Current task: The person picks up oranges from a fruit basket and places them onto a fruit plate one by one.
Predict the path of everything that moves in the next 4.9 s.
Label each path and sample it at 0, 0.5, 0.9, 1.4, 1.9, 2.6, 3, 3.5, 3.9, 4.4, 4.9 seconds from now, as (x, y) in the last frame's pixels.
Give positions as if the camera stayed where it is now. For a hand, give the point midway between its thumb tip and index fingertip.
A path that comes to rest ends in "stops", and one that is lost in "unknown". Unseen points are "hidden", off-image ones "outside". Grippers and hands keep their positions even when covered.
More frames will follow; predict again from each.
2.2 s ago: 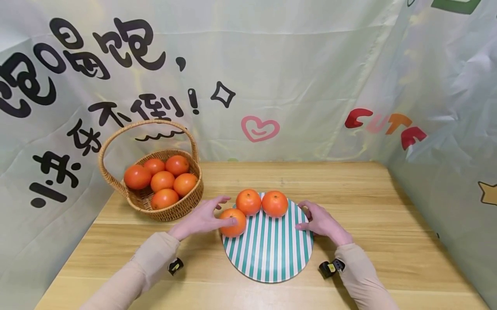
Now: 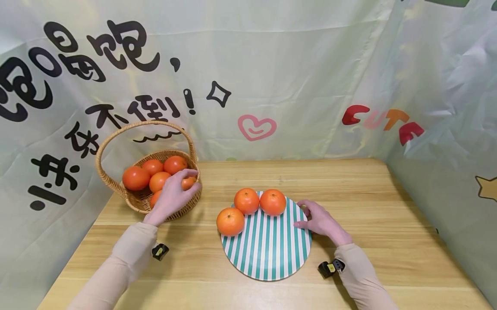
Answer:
left hand: (201, 178) (191, 176) (187, 177) (181, 178) (179, 180) (179, 181) (180, 181) (182, 182) (183, 184) stops

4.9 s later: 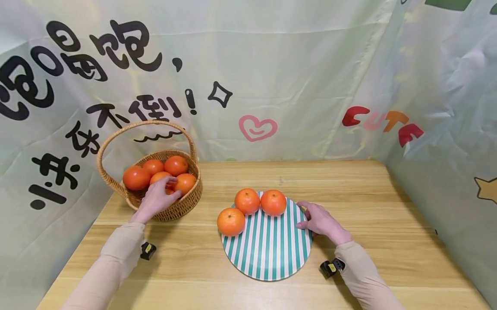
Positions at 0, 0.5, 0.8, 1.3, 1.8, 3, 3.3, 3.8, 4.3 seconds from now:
dark orange mandarin: (136, 178) (136, 178) (136, 178) (137, 177) (135, 175) (164, 164) (195, 170) (230, 188) (248, 201)
left hand: (181, 186) (169, 179) (160, 180) (152, 177) (146, 175) (174, 168) (200, 173) (235, 192) (254, 207)

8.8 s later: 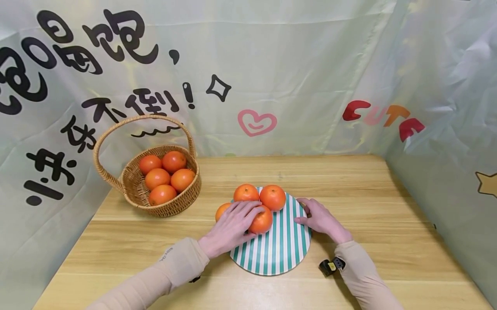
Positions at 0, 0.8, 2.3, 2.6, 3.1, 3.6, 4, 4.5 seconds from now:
left hand: (266, 223) (263, 222) (230, 192) (223, 186) (218, 186) (225, 199) stops

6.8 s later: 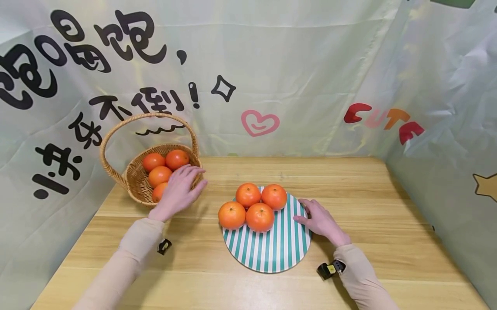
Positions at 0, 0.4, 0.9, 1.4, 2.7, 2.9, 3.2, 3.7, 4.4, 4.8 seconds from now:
light orange mandarin: (186, 178) (186, 178) (187, 175) (183, 174) (213, 172) (218, 175) (228, 183) (244, 209) (248, 233) (248, 235)
left hand: (209, 177) (194, 174) (192, 175) (191, 171) (221, 172) (227, 176) (237, 184) (253, 211) (257, 236) (256, 238)

